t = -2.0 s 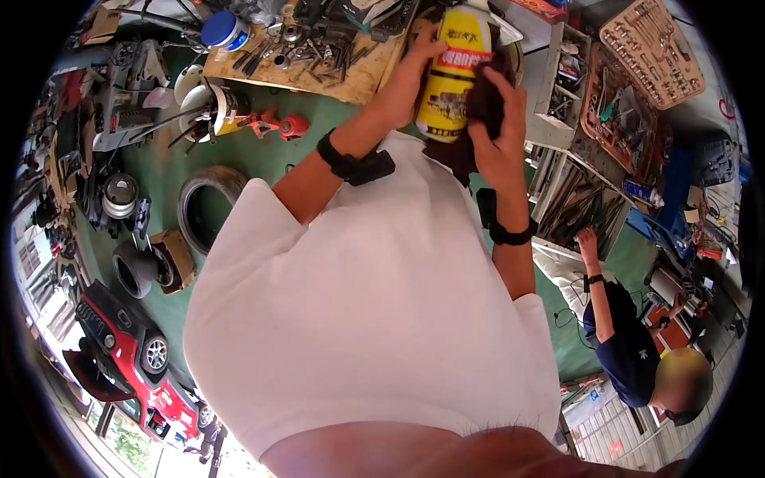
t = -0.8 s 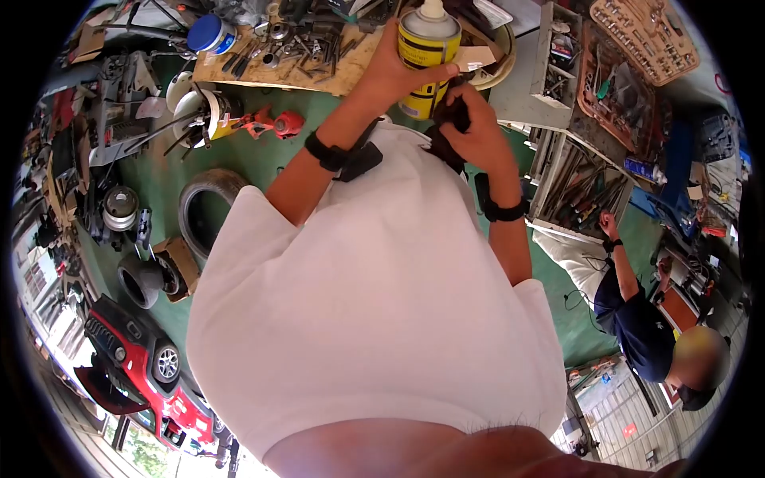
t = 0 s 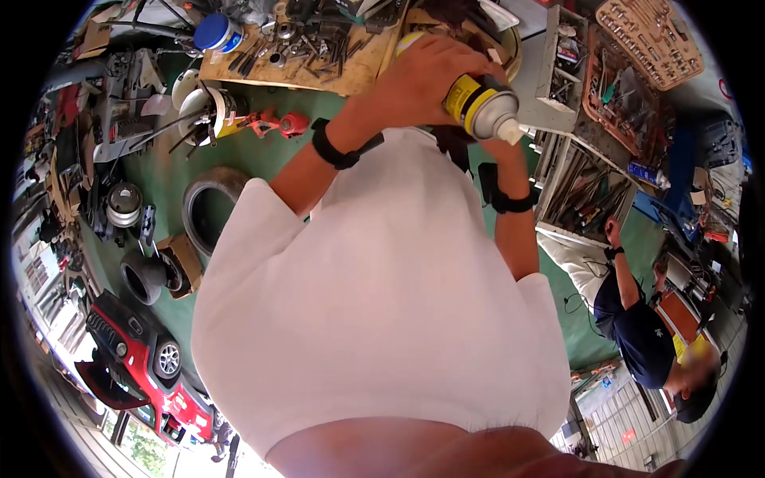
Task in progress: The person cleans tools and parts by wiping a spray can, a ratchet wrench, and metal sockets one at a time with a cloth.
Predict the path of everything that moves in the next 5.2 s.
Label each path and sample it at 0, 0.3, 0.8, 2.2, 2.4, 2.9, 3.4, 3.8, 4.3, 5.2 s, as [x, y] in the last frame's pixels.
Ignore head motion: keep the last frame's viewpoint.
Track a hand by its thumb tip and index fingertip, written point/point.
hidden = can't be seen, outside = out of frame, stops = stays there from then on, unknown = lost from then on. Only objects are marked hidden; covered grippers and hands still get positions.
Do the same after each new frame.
yellow spray can: [460, 93] [461, 96] [480, 94] [469, 87] [472, 90] [488, 89] [455, 70] [454, 61] [459, 73] [465, 80]
dark maroon cloth: [454, 143] [449, 144] [516, 130] [495, 140] [509, 128] [502, 133] [481, 138] [502, 118] [472, 106] [465, 136]
left hand: [465, 111]/[483, 72] [464, 115]/[489, 80] [492, 133]/[482, 61] [471, 110]/[480, 61] [487, 121]/[475, 63] [506, 85]/[492, 56] [434, 31]/[468, 34] [456, 48]/[449, 16] [465, 59]/[467, 42] [485, 85]/[474, 28]
right hand: [454, 113]/[475, 71] [446, 125]/[466, 80] [549, 97]/[547, 72] [505, 110]/[521, 106] [523, 113]/[555, 96] [517, 115]/[519, 107] [505, 111]/[494, 94] [522, 111]/[541, 98] [465, 116]/[478, 106] [502, 92]/[494, 77]

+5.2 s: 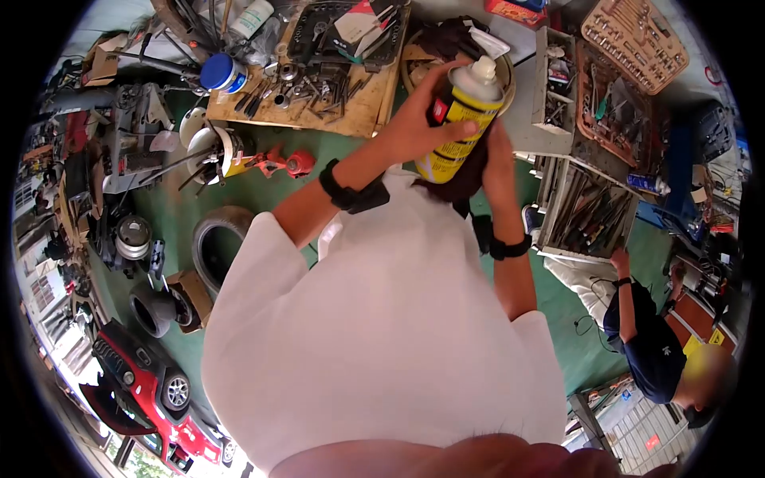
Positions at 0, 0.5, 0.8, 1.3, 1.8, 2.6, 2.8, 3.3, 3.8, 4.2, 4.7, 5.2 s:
yellow spray can: [459, 122] [482, 136] [466, 131] [397, 98] [365, 94] stops
dark maroon cloth: [464, 173] [464, 190] [477, 165] [495, 178] [503, 183] [506, 134] [520, 115] [540, 72] [510, 55] [506, 69] [523, 66] [578, 66]
chrome ratchet wrench with black grip: [594, 91] [594, 91] [594, 91] [594, 91] [594, 91] [594, 91] [594, 91] [594, 91] [594, 91] [593, 85] [608, 87] [582, 114]
left hand: [477, 125]/[464, 68] [473, 184]/[486, 92] [464, 166]/[475, 107] [403, 112]/[391, 81] [373, 105]/[360, 83] [368, 106]/[353, 79] [347, 110]/[332, 93] [491, 94]/[493, 60] [504, 56]/[504, 50] [491, 71]/[489, 57] [512, 78]/[510, 54] [571, 58]/[566, 51]
right hand: [495, 127]/[488, 112] [494, 119]/[452, 122] [492, 126]/[479, 127] [515, 148]/[504, 147] [516, 176]/[521, 168] [513, 133]/[508, 134] [527, 114]/[521, 111] [544, 93]/[534, 79] [593, 93]/[602, 88] [588, 87]/[597, 85] [601, 98]/[604, 99] [585, 137]/[590, 130]

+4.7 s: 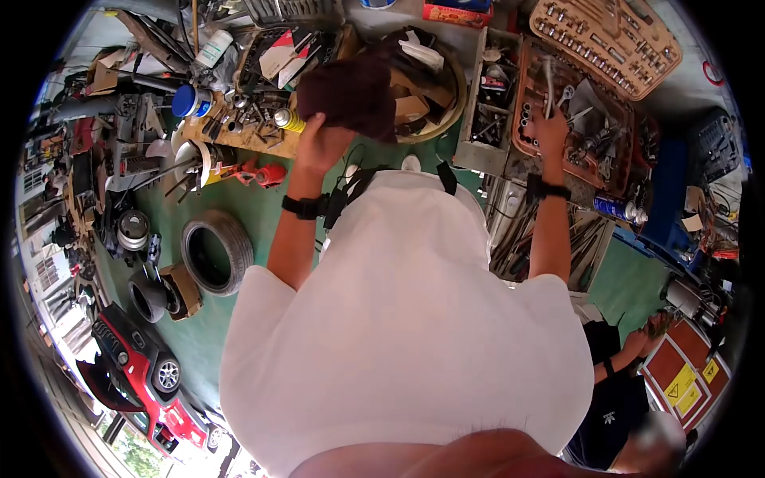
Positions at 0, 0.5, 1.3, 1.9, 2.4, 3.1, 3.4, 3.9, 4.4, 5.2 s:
dark maroon cloth: [349, 96] [398, 80] [355, 107] [355, 149] [319, 133] [316, 138] [316, 129] [342, 154] [346, 124] [337, 128]
chrome ratchet wrench with black grip: [550, 91] [439, 136] [406, 129] [416, 178] [406, 128] [403, 136] [398, 147] [401, 151] [406, 137] [391, 141]
left hand: [321, 118]/[341, 84] [353, 81]/[400, 60] [313, 87]/[354, 65] [383, 190]/[386, 163] [325, 133]/[319, 112] [339, 162]/[340, 127] [337, 163]/[337, 146] [320, 193]/[324, 188] [339, 149]/[351, 135] [322, 153]/[336, 135]
right hand: [536, 105]/[546, 107] [442, 165]/[454, 155] [417, 169]/[426, 159] [440, 201]/[441, 178] [416, 171]/[421, 152] [442, 163]/[435, 138] [453, 161]/[438, 140] [454, 153]/[437, 140] [454, 146]/[440, 132] [439, 146]/[425, 134]

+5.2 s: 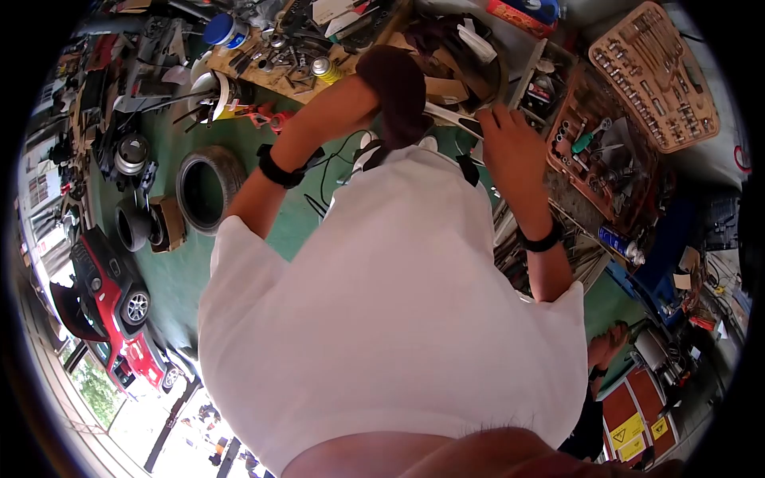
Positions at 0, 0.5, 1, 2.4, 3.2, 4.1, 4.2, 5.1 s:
dark maroon cloth: [396, 88] [349, 62] [346, 22] [353, 37] [349, 39] [342, 72] [339, 74] [347, 68]
chrome ratchet wrench with black grip: [449, 117] [429, 78] [408, 49] [364, 39] [371, 35] [337, 90] [336, 92] [341, 81]
left hand: [373, 109]/[393, 94] [372, 74]/[364, 44] [341, 35]/outside [357, 50]/[377, 21] [374, 61]/[393, 41] [340, 48]/[382, 69] [338, 56]/[371, 73] [327, 61]/[364, 79]
right hand: [495, 136]/[486, 121] [450, 116]/[457, 100] [390, 95]/[402, 98] [365, 72]/[394, 72] [339, 28]/[354, 26] [395, 31]/[381, 14] [395, 35]/[381, 16] [389, 35]/[382, 34]

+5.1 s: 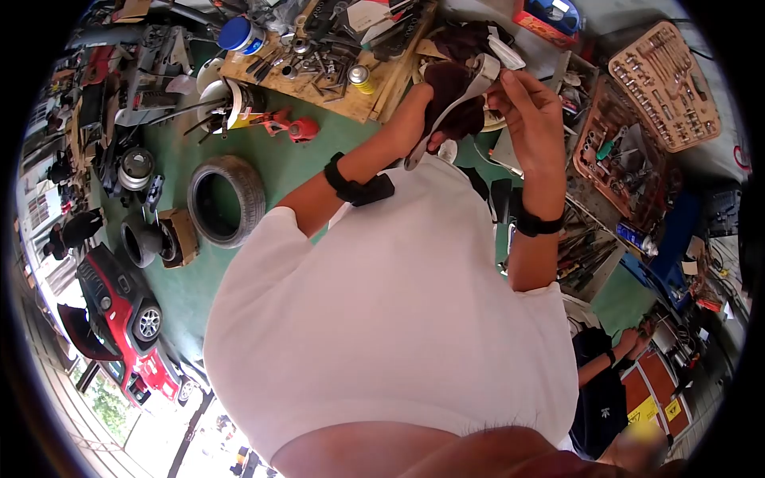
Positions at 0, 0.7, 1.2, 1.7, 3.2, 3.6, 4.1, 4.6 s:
dark maroon cloth: [452, 96] [461, 96] [456, 95] [455, 83] [463, 85] [471, 83] [466, 68] [467, 72]
chrome ratchet wrench with black grip: [452, 110] [460, 113] [473, 111] [494, 101] [483, 115] [488, 113] [497, 98] [505, 106]
left hand: [432, 86]/[468, 109] [446, 84]/[476, 109] [459, 97]/[464, 123] [479, 128]/[484, 120] [470, 105]/[473, 121] [478, 105]/[481, 119] [487, 103]/[498, 102] [462, 80]/[462, 65]
right hand: [510, 78]/[497, 72] [515, 76]/[508, 72] [523, 83]/[505, 88] [506, 83]/[526, 66] [527, 98]/[535, 81] [529, 93]/[538, 82] [541, 98]/[536, 74] [492, 144]/[505, 131]

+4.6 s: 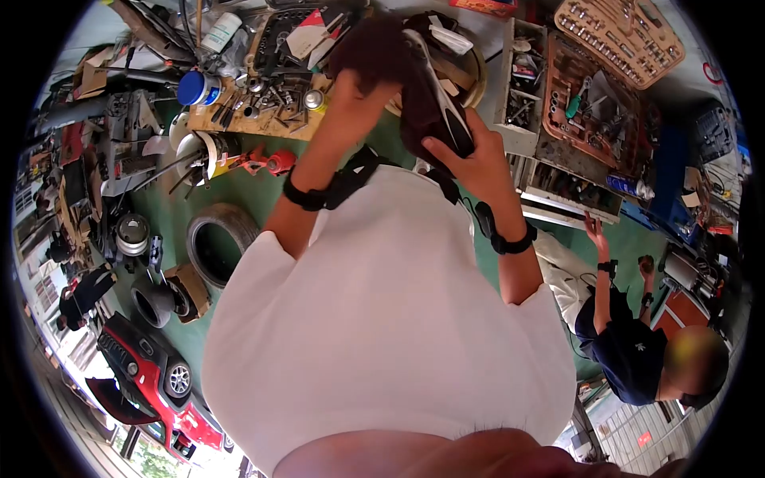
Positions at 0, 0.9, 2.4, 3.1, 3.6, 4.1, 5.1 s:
dark maroon cloth: [394, 74] [417, 103] [420, 89] [326, 112] [256, 158] [246, 166] [219, 164]
chrome ratchet wrench with black grip: [440, 96] [466, 158] [460, 134] [382, 134] [297, 158] [287, 145] [211, 142]
left hand: [391, 84]/[388, 69] [421, 156]/[426, 129] [373, 43]/[424, 46] [277, 90]/[312, 76] [219, 154]/[245, 128] [207, 187]/[234, 151] [227, 181]/[217, 151]
right hand: [436, 137]/[449, 120] [473, 189]/[479, 166] [465, 150]/[481, 130] [406, 141]/[407, 123] [292, 170]/[273, 127] [289, 155]/[275, 138] [234, 154]/[223, 136]

